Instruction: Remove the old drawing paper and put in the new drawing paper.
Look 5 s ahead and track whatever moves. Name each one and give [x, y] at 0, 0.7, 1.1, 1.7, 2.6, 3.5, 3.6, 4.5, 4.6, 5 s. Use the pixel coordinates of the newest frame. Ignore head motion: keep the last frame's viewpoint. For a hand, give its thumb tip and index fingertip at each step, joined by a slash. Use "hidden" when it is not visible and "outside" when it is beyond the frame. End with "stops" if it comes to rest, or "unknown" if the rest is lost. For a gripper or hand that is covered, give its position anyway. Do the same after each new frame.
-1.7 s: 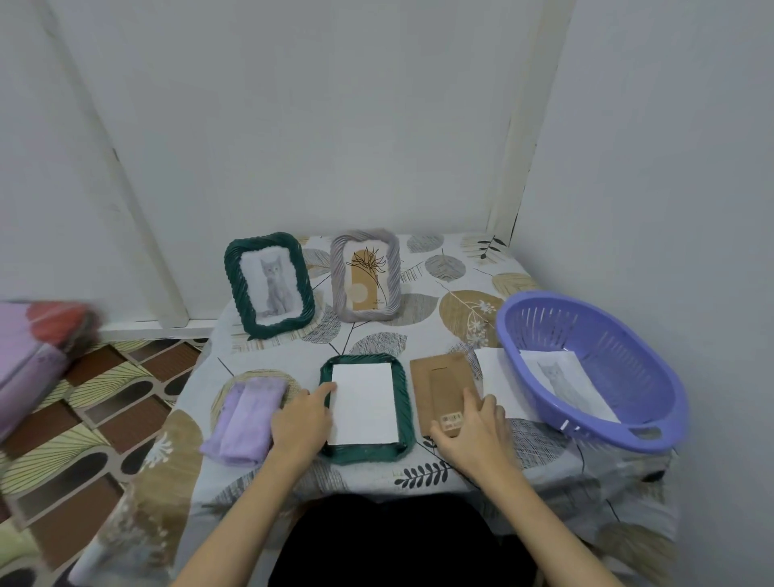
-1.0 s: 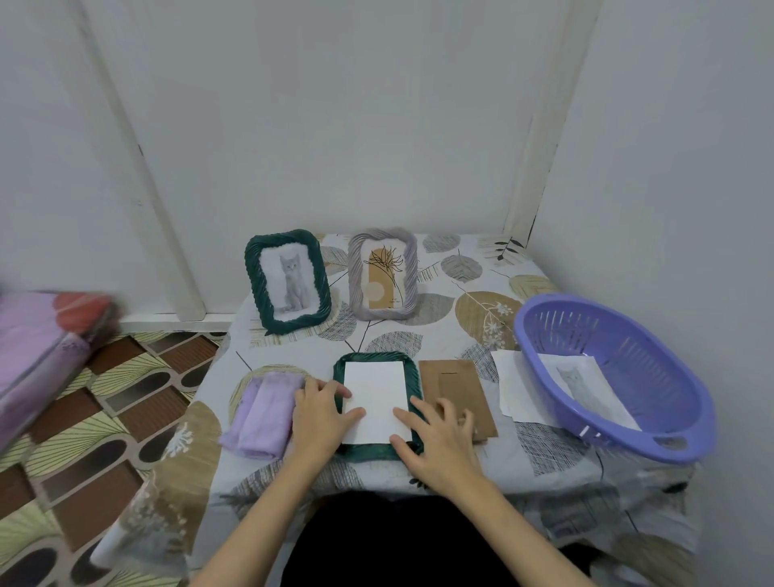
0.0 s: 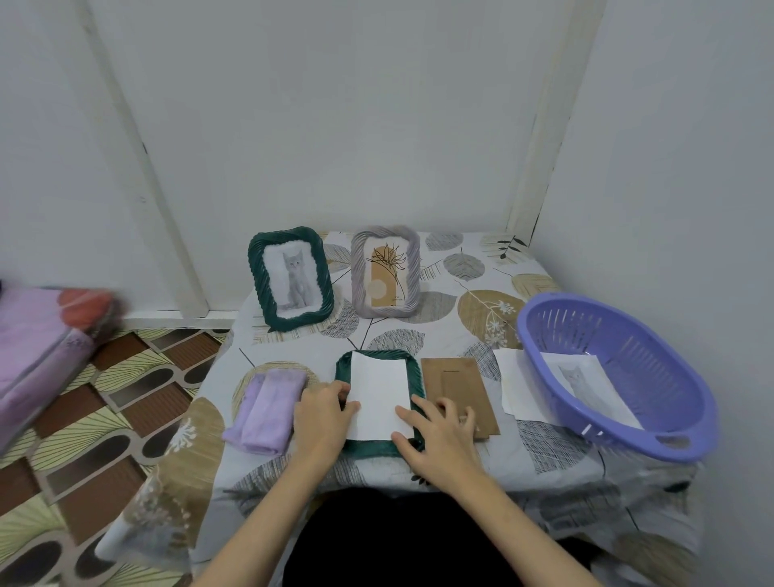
white drawing paper: [380, 396] [462, 361] [535, 374] [531, 387] stops
cat drawing paper: [587, 389] [587, 389] [587, 389] [587, 389] [621, 355] [458, 349] [427, 356] [387, 400] stops
purple plastic basket: [616, 375] [616, 375] [636, 364] [604, 374] [608, 372] [615, 373] stops
left hand: [355, 399]/[349, 387] [441, 374]/[447, 350] [516, 388]/[511, 356] [540, 349]/[534, 324] [546, 342]/[535, 317] [424, 352]/[423, 338] [393, 363]/[398, 347] [365, 428]/[360, 392] [365, 429]/[360, 394] [372, 424]/[358, 381]
right hand: [393, 440]/[397, 428] [563, 389]/[541, 364] [593, 364]/[580, 331] [578, 367]/[576, 346] [624, 355]/[638, 369] [470, 382]/[461, 354] [444, 385]/[435, 359] [411, 423]/[406, 394] [410, 424]/[408, 396] [396, 409]/[405, 375]

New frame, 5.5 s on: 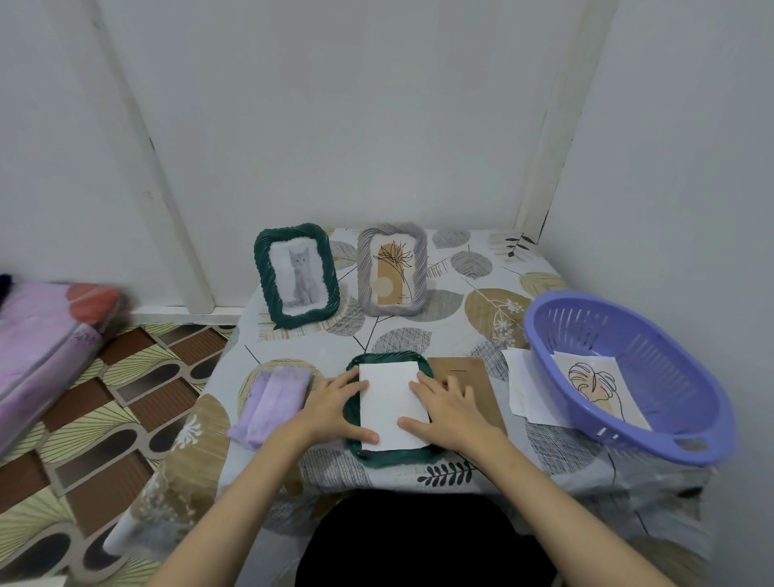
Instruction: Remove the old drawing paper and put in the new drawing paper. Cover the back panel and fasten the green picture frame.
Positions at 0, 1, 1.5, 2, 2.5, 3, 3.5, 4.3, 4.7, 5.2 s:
brown cardboard back panel: [467, 390] [470, 373] [391, 401] [392, 399] [389, 402] [390, 402] [390, 403] stops
left hand: [384, 448]/[370, 380] [373, 439]/[361, 377] [370, 431]/[358, 375] [364, 413]/[359, 377] [362, 408]/[362, 375] [365, 411]/[364, 376] [366, 412]/[363, 376] [367, 428]/[363, 378] [396, 420]/[384, 370] [394, 421]/[386, 372]
right hand: [399, 416]/[411, 379] [464, 371]/[488, 362] [381, 399]/[394, 372] [378, 393]/[394, 376] [372, 400]/[391, 382] [373, 400]/[393, 381] [372, 405]/[392, 385] [428, 432]/[406, 393] [423, 434]/[404, 390] [413, 368]/[410, 348]

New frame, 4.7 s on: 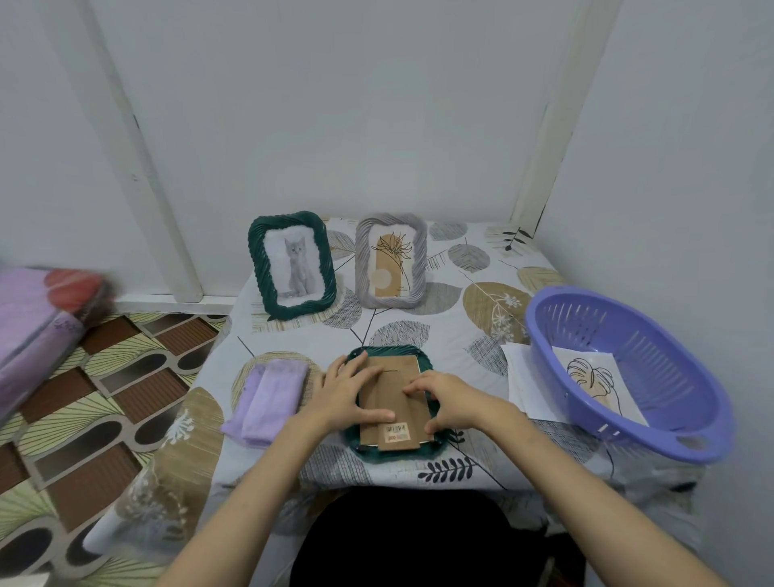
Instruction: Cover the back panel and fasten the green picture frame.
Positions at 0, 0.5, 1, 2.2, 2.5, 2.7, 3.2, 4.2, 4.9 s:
left hand: [396, 415]/[383, 364] [394, 417]/[386, 366] [394, 417]/[385, 367] [365, 364]/[360, 347] [395, 411]/[379, 372] [398, 417]/[378, 368] [394, 417]/[377, 369] [397, 418]/[377, 370] [387, 411]/[376, 371]
right hand: [423, 429]/[404, 384] [413, 362]/[409, 342] [413, 364]/[411, 353] [396, 385]/[401, 362] [400, 387]/[402, 364] [413, 412]/[410, 388] [427, 447]/[416, 407] [430, 439]/[415, 409] [401, 441]/[401, 401]

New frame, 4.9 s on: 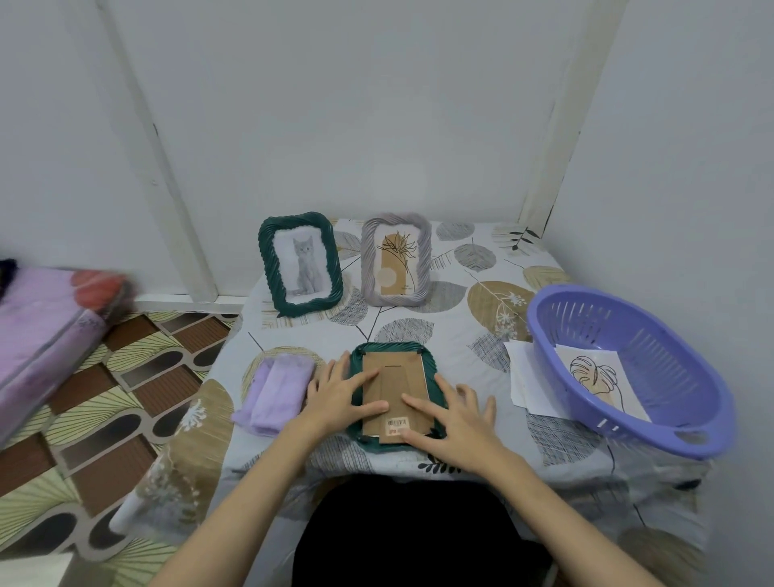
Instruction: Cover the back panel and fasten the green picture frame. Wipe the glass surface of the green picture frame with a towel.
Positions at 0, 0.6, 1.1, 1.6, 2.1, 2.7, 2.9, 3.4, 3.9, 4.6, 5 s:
green picture frame: [398, 396] [398, 396] [398, 396] [398, 396] [398, 396] [401, 377] [414, 394] [405, 403] stops
cat drawing paper: hidden hidden hidden hidden hidden hidden [416, 390] [397, 402] stops
lilac towel: [275, 392] [275, 392] [275, 392] [275, 392] [275, 392] [275, 392] [275, 392] [283, 393] [300, 378] [429, 395] [430, 405]
left hand: [388, 404]/[379, 366] [378, 440]/[376, 403] [371, 431]/[371, 401] [373, 428]/[377, 399] [370, 425]/[372, 387] [415, 370]/[411, 337] [421, 402]/[423, 374] [275, 383]/[276, 353] [306, 375]/[321, 357] [366, 382]/[372, 361] [380, 444]/[371, 361]
right hand: [401, 433]/[402, 394] [400, 432]/[404, 394] [401, 431]/[405, 394] [401, 431]/[404, 394] [400, 432]/[404, 393] [444, 330]/[444, 310] [440, 396]/[445, 366] [444, 390]/[450, 362] [440, 396]/[449, 367] [434, 425]/[444, 417] [425, 423]/[415, 387]

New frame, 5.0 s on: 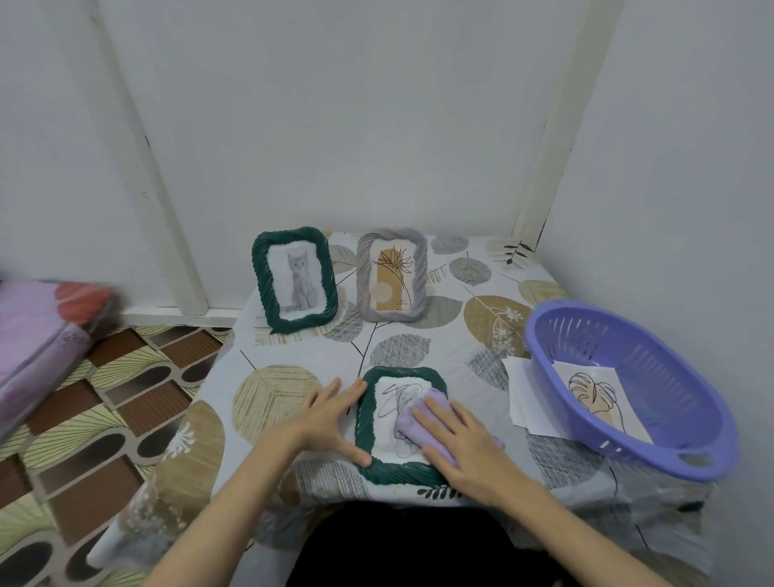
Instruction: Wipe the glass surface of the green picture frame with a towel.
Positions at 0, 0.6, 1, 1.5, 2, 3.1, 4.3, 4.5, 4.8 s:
lilac towel: [429, 426] [420, 410] [399, 406] [405, 414] [410, 399] [388, 399] [399, 414] [431, 428] [393, 412]
right hand: [424, 446]/[412, 406] [414, 425]/[407, 394] [395, 419]/[395, 396] [405, 422]/[400, 410] [409, 406]/[407, 402] [377, 415]/[373, 409] [399, 434]/[394, 428] [432, 441]/[424, 440] [388, 423]/[385, 406]

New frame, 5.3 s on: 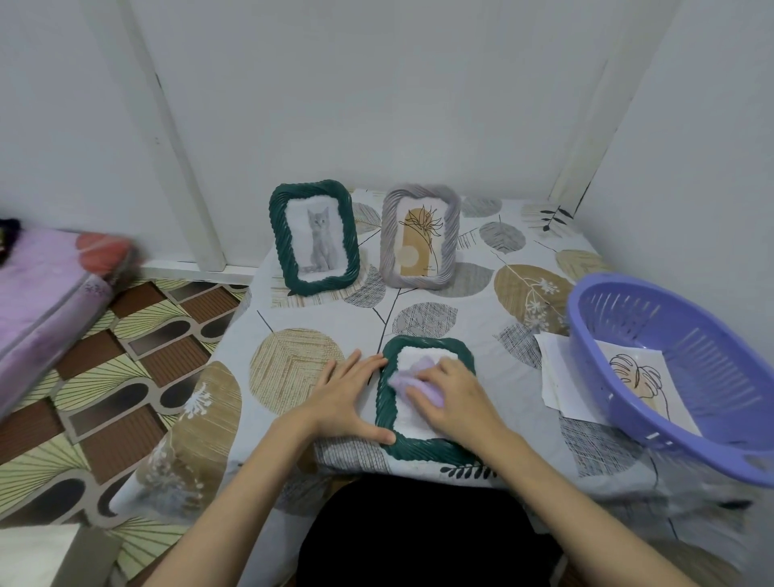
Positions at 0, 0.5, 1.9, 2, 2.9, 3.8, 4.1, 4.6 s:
cat drawing paper: [414, 404] [414, 404] [414, 404] [414, 404] [414, 404] [414, 404] [414, 404] [445, 396]
lilac towel: [416, 381] [408, 379] [453, 440] [460, 419] [461, 434] [396, 378] [314, 368] [309, 372]
left hand: [397, 441]/[389, 357] [397, 443]/[388, 356] [399, 438]/[390, 356] [399, 439]/[390, 356] [401, 441]/[390, 358] [390, 393]/[393, 343] [310, 375]/[309, 347] [415, 384]/[395, 355]
right hand: [407, 387]/[414, 380] [402, 385]/[403, 381] [457, 431]/[442, 425] [461, 412]/[452, 410] [456, 431]/[442, 401] [435, 391]/[439, 354] [447, 402]/[451, 370] [477, 413]/[481, 366]

